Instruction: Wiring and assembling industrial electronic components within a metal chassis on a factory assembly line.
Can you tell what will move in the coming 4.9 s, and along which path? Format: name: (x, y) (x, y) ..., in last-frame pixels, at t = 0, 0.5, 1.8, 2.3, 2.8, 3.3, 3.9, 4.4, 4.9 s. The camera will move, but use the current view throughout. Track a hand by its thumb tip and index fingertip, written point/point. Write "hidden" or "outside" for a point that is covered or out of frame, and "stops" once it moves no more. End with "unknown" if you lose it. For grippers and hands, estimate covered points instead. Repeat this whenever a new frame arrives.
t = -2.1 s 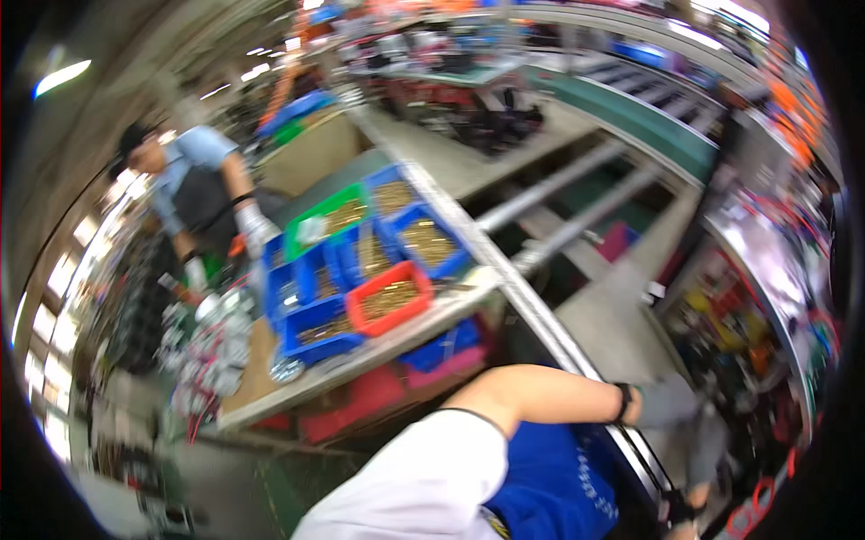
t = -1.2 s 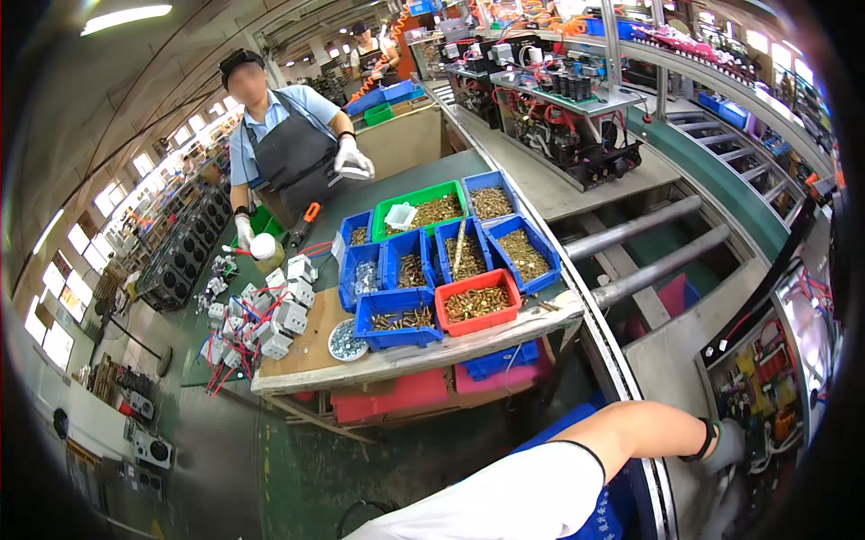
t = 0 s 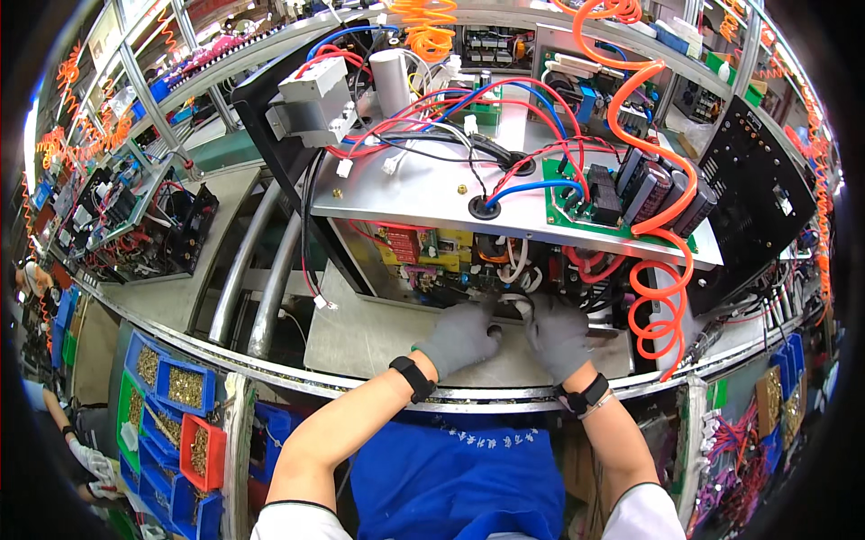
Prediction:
left hand: (498, 331)/(493, 297) (496, 331)/(486, 282) (448, 390)/(417, 356) (443, 367)/(424, 340) (438, 365)/(420, 340) (450, 383)/(429, 358) (265, 451)/(215, 431) (144, 524)/(144, 525) (134, 512)/(141, 518)
right hand: (523, 308)/(534, 301) (525, 305)/(530, 272) (531, 352)/(548, 345) (521, 355)/(538, 349) unknown

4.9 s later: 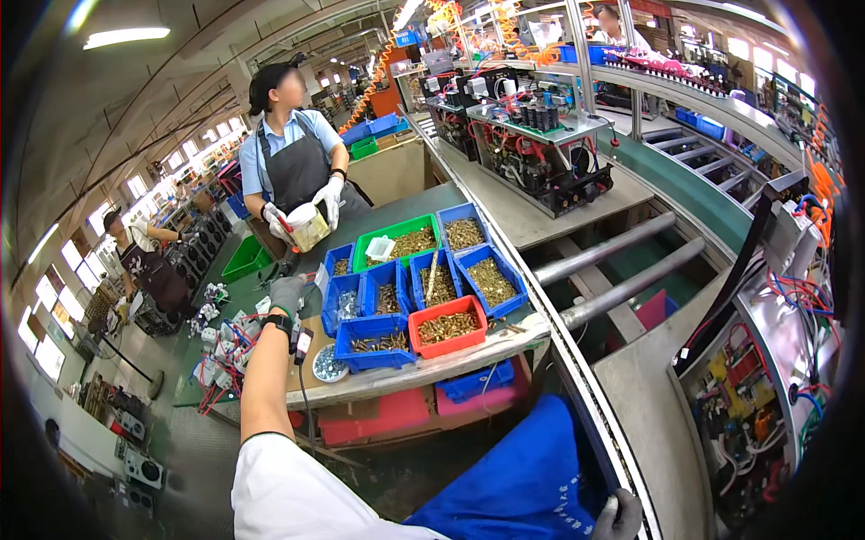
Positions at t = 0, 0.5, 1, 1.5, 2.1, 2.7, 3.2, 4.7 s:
white-lidded taped jar with red brush: (308, 227) (308, 227) (308, 227) (311, 210) (361, 301) (508, 415) (509, 470) (705, 113)
left hand: (301, 274)/(299, 282) (275, 239)/(299, 248) (285, 234)/(304, 234) (283, 213)/(311, 213) (343, 282)/(373, 281) (487, 375)/(504, 376) (520, 429)/(540, 439) (609, 48)/(618, 83)
right hand: (615, 501)/(620, 492) (606, 503)/(611, 493) (591, 496)/(598, 488) (576, 467)/(583, 458) (583, 463)/(584, 452) (571, 455)/(560, 439) (556, 455)/(517, 448) unknown

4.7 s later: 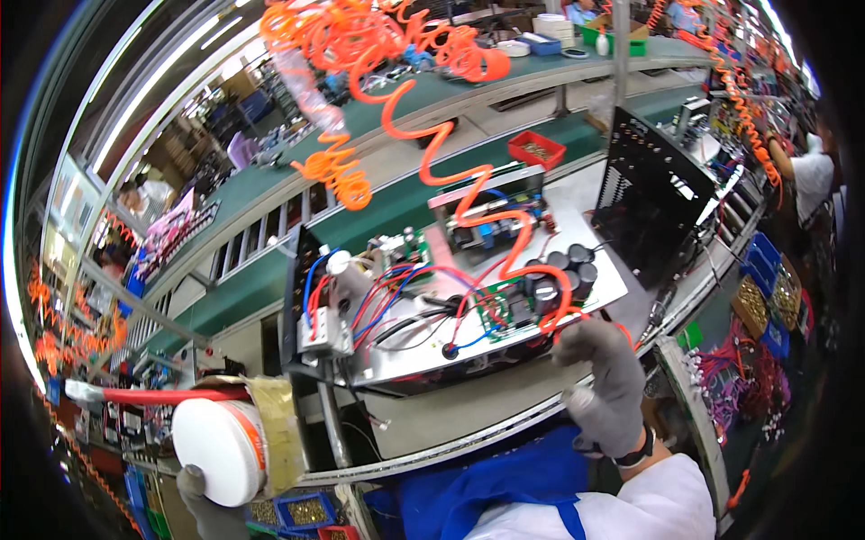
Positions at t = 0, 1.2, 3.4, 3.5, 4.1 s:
white-lidded taped jar with red brush: (232, 443) (605, 121) (596, 127) stops
metal chassis with black panel and loose wires: (662, 189) (698, 148) (694, 137) (695, 140) (700, 155)
left hand: (181, 469)/(190, 435) (617, 89)/(610, 112) (608, 151)/(605, 149) (613, 162)/(614, 154) (582, 14)/(544, 30)
right hand: (558, 398)/(577, 330) (683, 169)/(691, 159) (729, 160)/(732, 150) (728, 160)/(731, 149) (720, 150)/(723, 144)

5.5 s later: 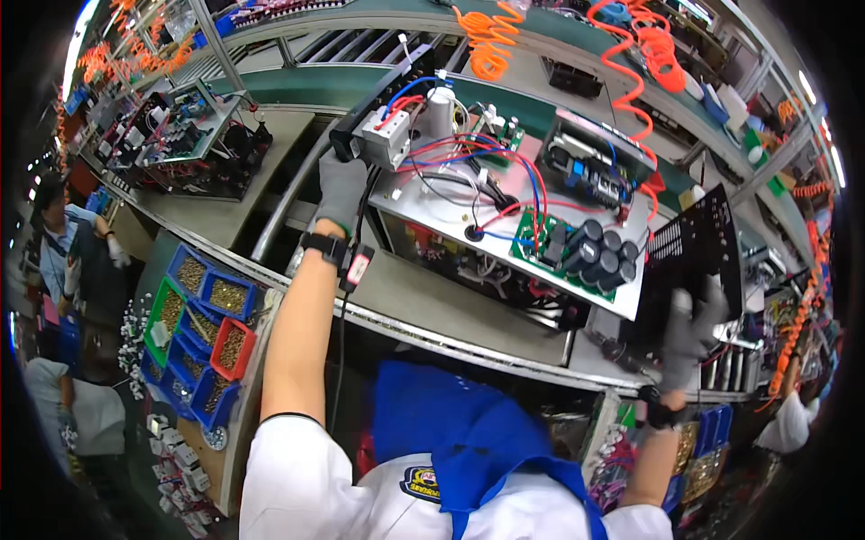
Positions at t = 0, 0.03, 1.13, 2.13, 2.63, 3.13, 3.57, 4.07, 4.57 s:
wired metal chassis with circuit breaker: (500, 202) (499, 202) (511, 200) (493, 200) (500, 196) (490, 198) (491, 198) (494, 204) (407, 160)
left hand: (359, 160)/(362, 153) (358, 159)/(362, 152) (442, 232)/(406, 215) (445, 277)/(407, 270) (442, 263)/(416, 256) (474, 284)/(476, 289) (502, 297)/(498, 297) (478, 309)/(476, 308) (420, 337)/(420, 335)
right hand: (699, 291)/(730, 278) (672, 293)/(700, 276) (646, 268)/(641, 276) (629, 279)/(630, 271) (634, 277)/(635, 272) (632, 286)/(627, 277) (605, 302)/(614, 281) (588, 288)/(591, 261) (487, 224)/(477, 235)

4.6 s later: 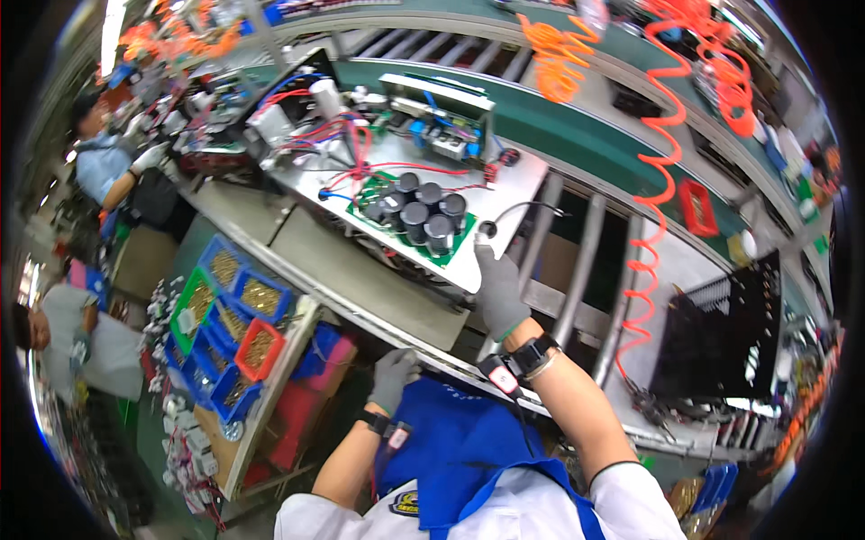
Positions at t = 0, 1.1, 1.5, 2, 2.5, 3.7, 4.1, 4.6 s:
wired metal chassis with circuit breaker: (392, 175) (327, 133) (388, 131) stops
metal chassis with black panel and loose wires: (727, 337) (727, 337) (727, 337) (737, 334) (793, 329) (722, 284) (640, 274) (590, 273)
pneumatic screwdriver: (649, 408) (649, 408) (649, 408) (611, 393) (656, 465) hidden (693, 415) (599, 386)
orange coiled air hose: (655, 202) (655, 202) (655, 202) (637, 169) (817, 234) hidden (720, 169) (742, 196)
left hand: (415, 353)/(418, 351) (447, 328)/(451, 328) (516, 365)/(517, 363) (584, 369)/(594, 355) (722, 393)/(751, 357) (580, 293)/(597, 274) (439, 243)/(458, 201) (397, 237)/(412, 182)
right hand: (480, 244)/(474, 255) (425, 258)/(422, 240) (563, 372)/(577, 371) (617, 419)/(618, 411) (634, 468)/(657, 464) unknown

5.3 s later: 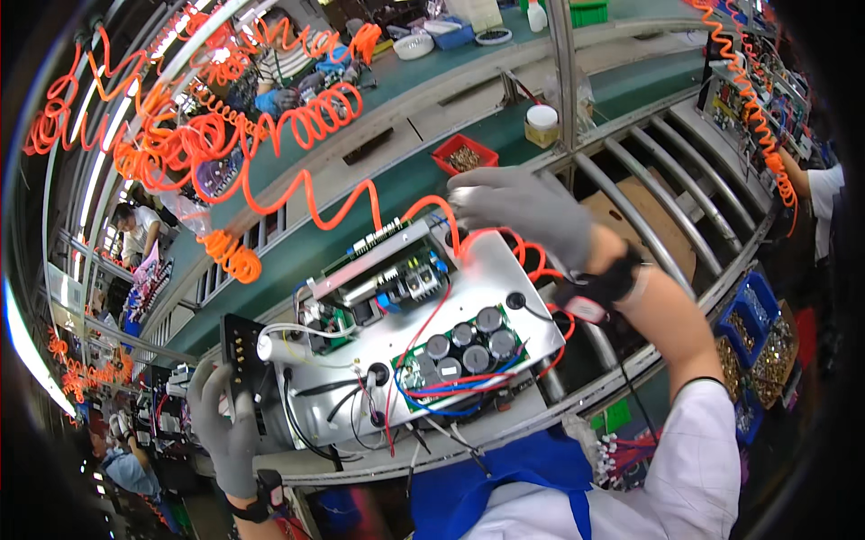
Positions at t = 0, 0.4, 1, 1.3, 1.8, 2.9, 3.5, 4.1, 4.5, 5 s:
orange coiled air hose: (406, 209) (443, 134) (385, 188) (296, 191) stops
blue wire with pink terminal: hidden (437, 217) (409, 202) (395, 196) (329, 142) (413, 162) (348, 195) (279, 235) (331, 233) (322, 273)
left hand: (244, 403)/(229, 370) (407, 285)/(378, 221) (418, 290)/(390, 234) (422, 282)/(394, 234) (423, 279)/(392, 227) (395, 256)/(390, 234) (385, 262)/(394, 234) (325, 256)/(331, 237) (363, 248)/(371, 237) (406, 279)/(392, 289)
right hand: (468, 203)/(462, 204) (496, 150)/(484, 146) (449, 225)/(465, 224) (424, 217)/(435, 224) (416, 136)/(413, 160) (440, 229)/(425, 223) (441, 221)/(428, 219) (357, 201)/(354, 205) (383, 209)/(383, 209) (381, 243)/(379, 239)

